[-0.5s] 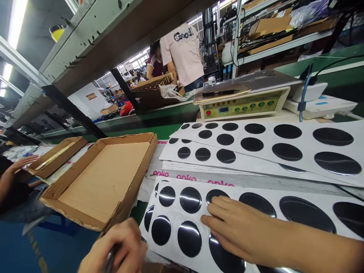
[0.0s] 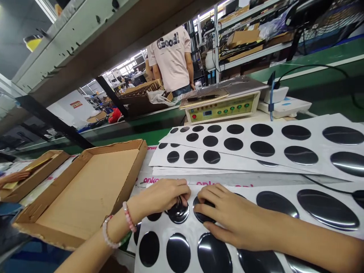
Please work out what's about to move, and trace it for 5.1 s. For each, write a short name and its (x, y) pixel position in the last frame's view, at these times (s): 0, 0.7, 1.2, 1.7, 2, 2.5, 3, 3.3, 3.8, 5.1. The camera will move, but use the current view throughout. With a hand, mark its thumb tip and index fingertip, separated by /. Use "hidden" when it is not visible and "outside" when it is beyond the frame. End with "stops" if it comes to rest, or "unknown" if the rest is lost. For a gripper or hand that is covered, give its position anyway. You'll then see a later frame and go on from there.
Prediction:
bunch of black ring offcuts: (177, 206) (169, 217) (163, 243) outside outside (202, 215) (198, 221) (202, 207) (200, 210) hidden
left hand: (175, 195)/(184, 203) (175, 205)/(178, 207) unknown
right hand: (208, 224)/(197, 218) (206, 222)/(195, 212) (200, 179)/(195, 174) (201, 144)/(202, 149) (208, 189)/(205, 186) (234, 226)/(226, 222) (233, 224)/(225, 219) (232, 224)/(223, 219) (232, 220)/(223, 216) (211, 152)/(192, 153)

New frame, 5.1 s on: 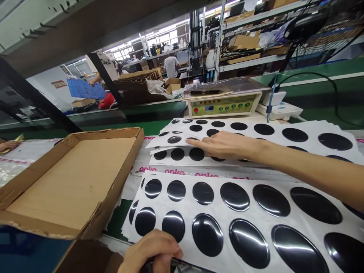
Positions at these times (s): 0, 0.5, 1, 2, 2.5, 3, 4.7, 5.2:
bunch of black ring offcuts: hidden hidden (177, 268) (205, 262) (219, 266) (237, 270) hidden hidden
white sheet of black discs: (242, 218) (242, 218) (242, 218) (242, 218) (261, 228) (257, 221) (244, 196) (244, 196)
stack of white sheets with black discs: (250, 138) (252, 138) (263, 135) stops
right hand: (213, 145)/(194, 145) (209, 153)/(208, 155) (213, 179)/(204, 172) (242, 230)/(226, 218) (235, 225)/(219, 214) (286, 231)/(263, 223) unknown

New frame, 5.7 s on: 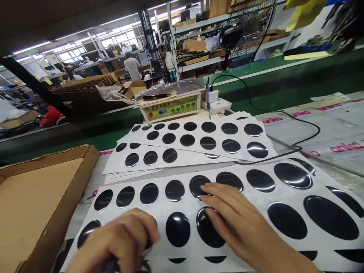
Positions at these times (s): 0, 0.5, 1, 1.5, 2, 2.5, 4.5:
bunch of black ring offcuts: (117, 265) (210, 245) (210, 253) (196, 250) (187, 247) (134, 220) hidden
left hand: outside (191, 223)/(218, 219) (191, 223)/(219, 223) (177, 228)/(208, 213) (176, 240)/(193, 254) (150, 201)/(140, 197) unknown
right hand: (214, 210)/(202, 198) (237, 211)/(225, 204) (234, 211)/(223, 204) (236, 210)/(223, 202) (235, 209)/(222, 201) (236, 210)/(223, 202) (225, 195)/(217, 187)

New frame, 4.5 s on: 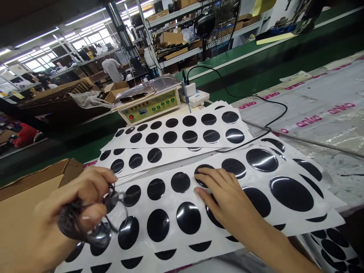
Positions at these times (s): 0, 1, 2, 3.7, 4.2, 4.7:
bunch of black ring offcuts: hidden (193, 224) (194, 236) (196, 234) hidden hidden
thin black ring offcut: hidden hidden (266, 194) (272, 203) (284, 193) hidden
right hand: (205, 184)/(198, 179) (222, 199)/(219, 203) (248, 173)/(249, 167) (239, 186)/(231, 182) (244, 172)/(265, 195) (311, 188)/(295, 185)

